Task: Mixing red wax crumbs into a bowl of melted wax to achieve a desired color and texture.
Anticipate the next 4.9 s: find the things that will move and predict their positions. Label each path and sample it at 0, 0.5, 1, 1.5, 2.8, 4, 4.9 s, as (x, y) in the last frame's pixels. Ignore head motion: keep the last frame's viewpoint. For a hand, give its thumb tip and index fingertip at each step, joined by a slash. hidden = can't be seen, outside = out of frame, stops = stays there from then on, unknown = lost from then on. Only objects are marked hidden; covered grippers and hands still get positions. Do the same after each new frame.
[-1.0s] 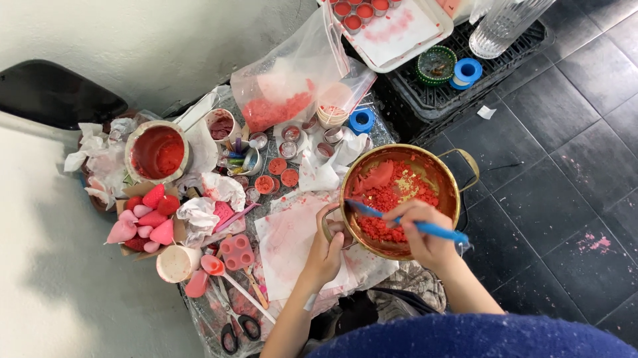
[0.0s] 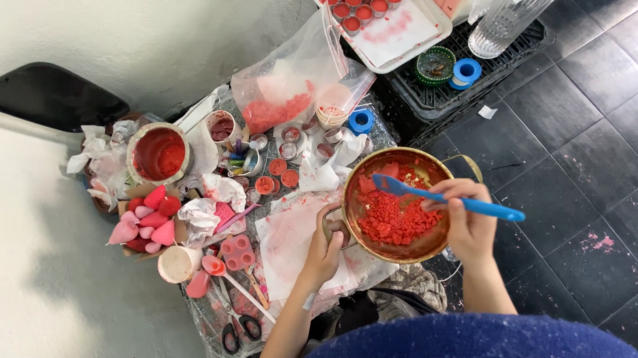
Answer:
blue spatula: (448, 200) (433, 153) (424, 146) (409, 156) (463, 195) (428, 202) (478, 218)
left hand: (342, 231)/(340, 205) (340, 237)/(337, 206) (343, 242)/(341, 208) (344, 239)/(338, 208) (345, 239)/(335, 206) (366, 256)/(341, 235) (369, 263)/(337, 238)
right hand: (454, 196)/(450, 193) (440, 143)/(436, 146) (427, 137)/(422, 139) (407, 152)/(402, 154) (472, 185)/(458, 197) (438, 193)/(429, 211) (497, 202)/(473, 217)

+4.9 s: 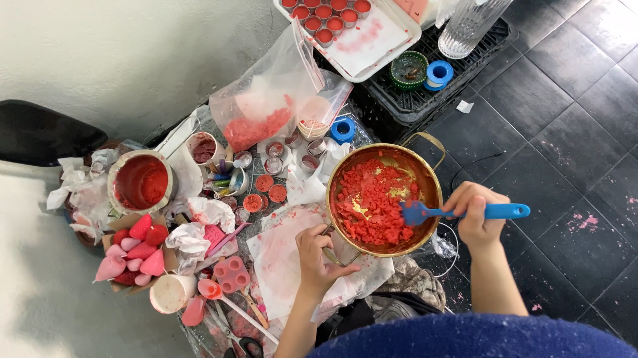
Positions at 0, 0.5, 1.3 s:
blue spatula: (463, 212) (460, 221) (442, 209)
right hand: (479, 195)/(458, 211) (473, 203)/(457, 221) (440, 195)/(434, 204)

